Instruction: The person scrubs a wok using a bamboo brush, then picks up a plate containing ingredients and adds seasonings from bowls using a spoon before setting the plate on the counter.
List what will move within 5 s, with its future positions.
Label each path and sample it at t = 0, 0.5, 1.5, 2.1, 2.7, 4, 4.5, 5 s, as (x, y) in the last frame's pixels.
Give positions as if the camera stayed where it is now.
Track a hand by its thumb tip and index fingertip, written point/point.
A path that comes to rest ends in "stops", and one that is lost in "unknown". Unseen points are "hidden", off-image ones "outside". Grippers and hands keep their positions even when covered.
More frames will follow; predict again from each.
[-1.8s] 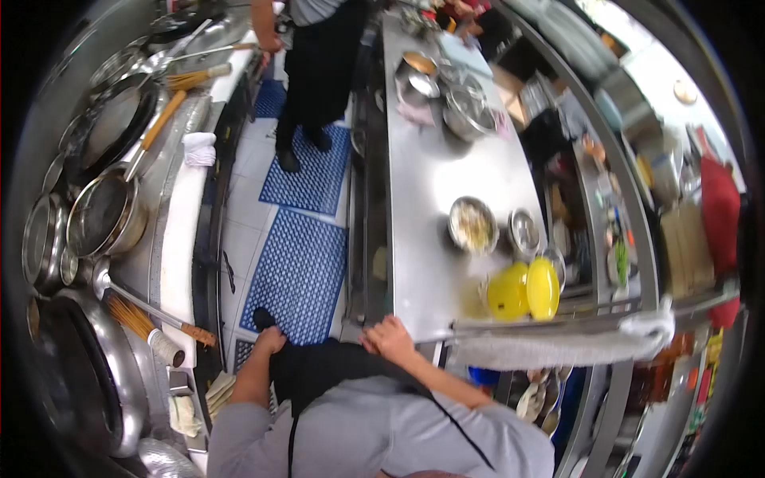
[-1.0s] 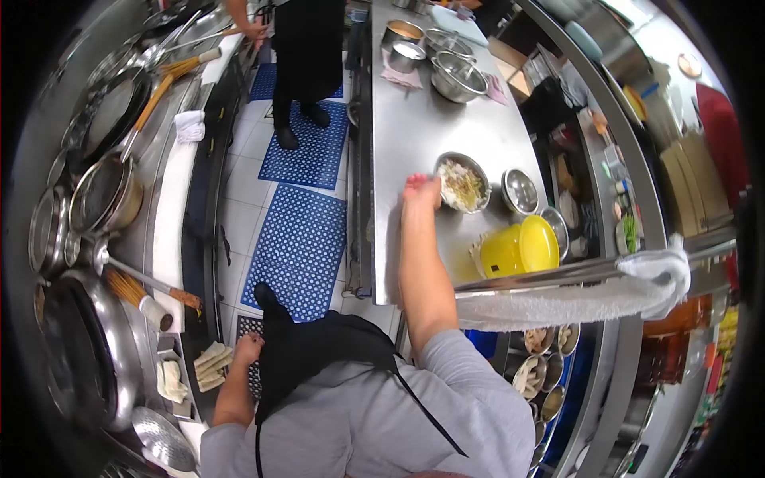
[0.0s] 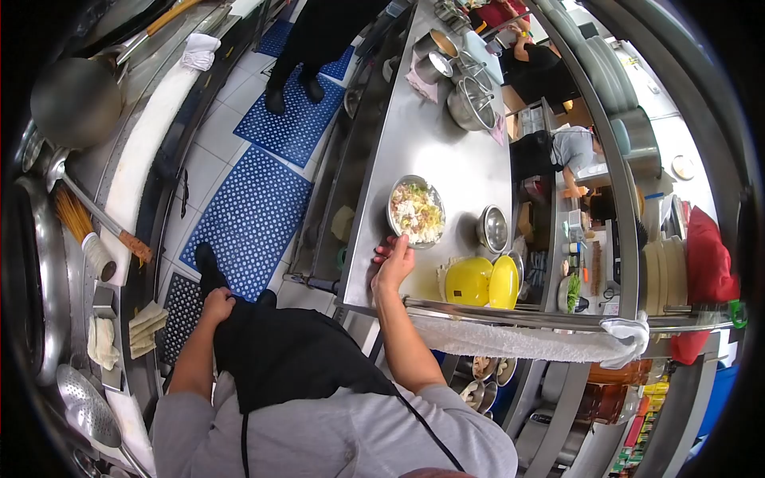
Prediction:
metal plate of rice and chopped ingredients: (416, 212) (417, 211) (420, 212) (424, 215) (427, 218) (425, 217) (422, 217) (375, 234)
left hand: (232, 300)/(228, 293) (214, 301)/(210, 301) (211, 304)/(209, 301) (200, 310)/(203, 303) (203, 313)/(208, 308) (202, 300)/(204, 296) (208, 306)/(208, 301) (250, 282)/(250, 280)
right hand: (407, 236)/(395, 241) (404, 234)/(393, 238) (403, 234)/(390, 241) (405, 237)/(392, 245) (404, 238)/(392, 245) (404, 238)/(390, 244) (406, 239)/(400, 245) (381, 268)/(381, 270)

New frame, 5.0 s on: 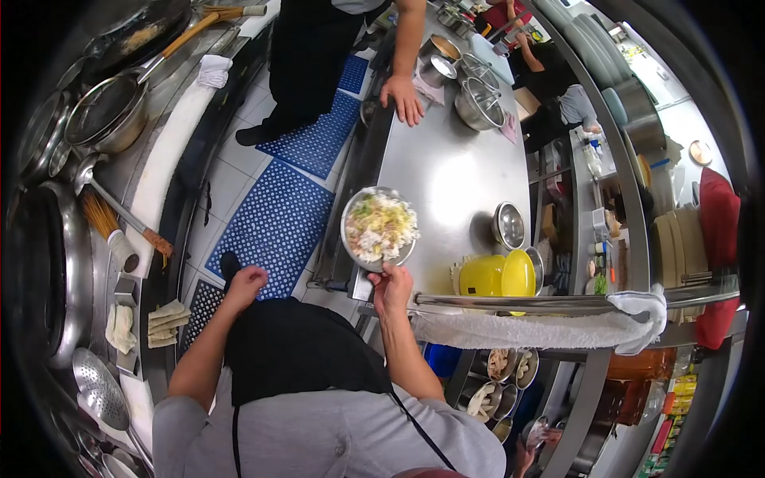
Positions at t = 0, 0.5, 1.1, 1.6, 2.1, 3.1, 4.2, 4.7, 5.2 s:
metal plate of rice and chopped ingredients: (379, 228) (267, 259) (150, 397) (112, 426) (86, 403) (104, 426) (106, 409) stops
metal seasoning spoon: hidden hidden hidden hidden hidden (73, 349) hidden (68, 336) (66, 328)
left hand: (265, 280)/(265, 278) (233, 288)/(234, 289) (159, 432)/(156, 424) (135, 458)/(129, 452) (111, 434)/(108, 431) (129, 438)/(127, 441) (131, 428)/(128, 428) stops
right hand: (387, 262)/(388, 264) (305, 279)/(303, 280) (176, 380)/(194, 396) (175, 308)/(165, 288) (192, 276)/(176, 260) (88, 345)/(85, 349) (73, 316)/(70, 325) (68, 331)/(66, 333) (61, 319)/(62, 320)

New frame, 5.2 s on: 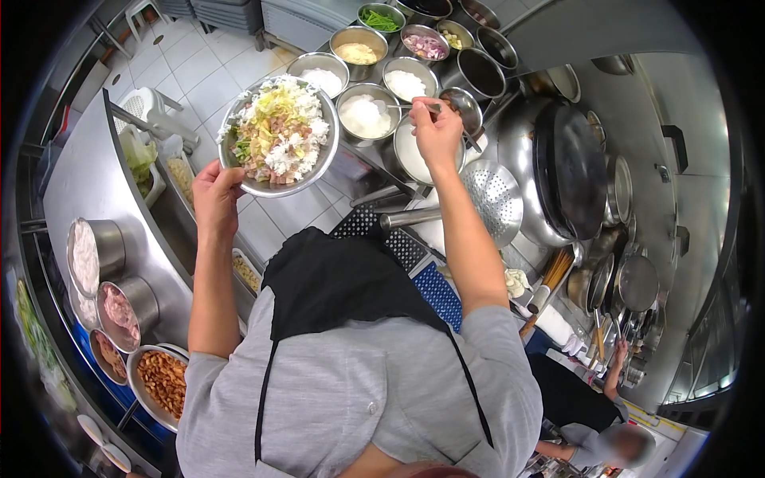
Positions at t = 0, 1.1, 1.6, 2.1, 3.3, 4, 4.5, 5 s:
metal plate of rice and chopped ingredients: (279, 135) (309, 134) (277, 124) (278, 123) (235, 113) (208, 127) (231, 119) (272, 117)
metal seasoning spoon: (404, 106) (409, 60) (388, 45) (409, 48) (373, 61) (354, 72) (377, 71) (363, 83)
left hand: (239, 169)/(241, 161) (272, 162)/(272, 161) (243, 167)/(244, 161) (245, 166)/(246, 159) (212, 154)/(211, 149) (195, 170)/(191, 167) (214, 160)/(212, 157) (248, 153)/(252, 149)
right hand: (419, 104)/(415, 104) (425, 68)/(423, 62) (391, 44)/(391, 41) (402, 43)/(400, 44) (389, 65)/(387, 58) (357, 72)/(356, 67) (408, 70)/(402, 68) (402, 76)/(393, 74)

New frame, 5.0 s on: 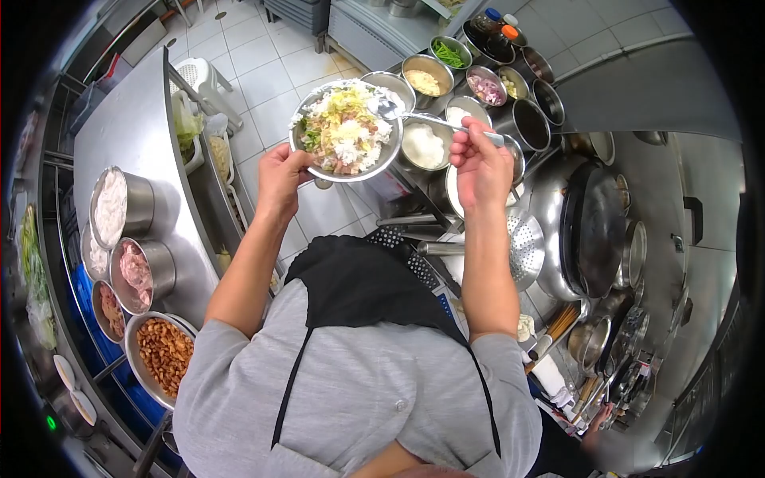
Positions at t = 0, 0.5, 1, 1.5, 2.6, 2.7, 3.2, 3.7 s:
metal plate of rice and chopped ingredients: (347, 130) (350, 139) (350, 128) (467, 194) outside outside outside outside
metal seasoning spoon: (439, 122) (433, 145) (455, 140) hidden hidden hidden hidden hidden
left hand: (308, 155)/(311, 151) (314, 163)/(313, 163) (303, 151)/(306, 144) (398, 180)/(405, 170) (472, 477)/(473, 477) outside (461, 477)/(460, 476) (453, 374)/(454, 368)
right hand: (475, 126)/(466, 121) (435, 154)/(437, 139) (461, 139)/(462, 136) (471, 199)/(487, 177) (445, 453)/(444, 455) (447, 454)/(445, 456) (450, 456)/(451, 459) (462, 469)/(463, 474)

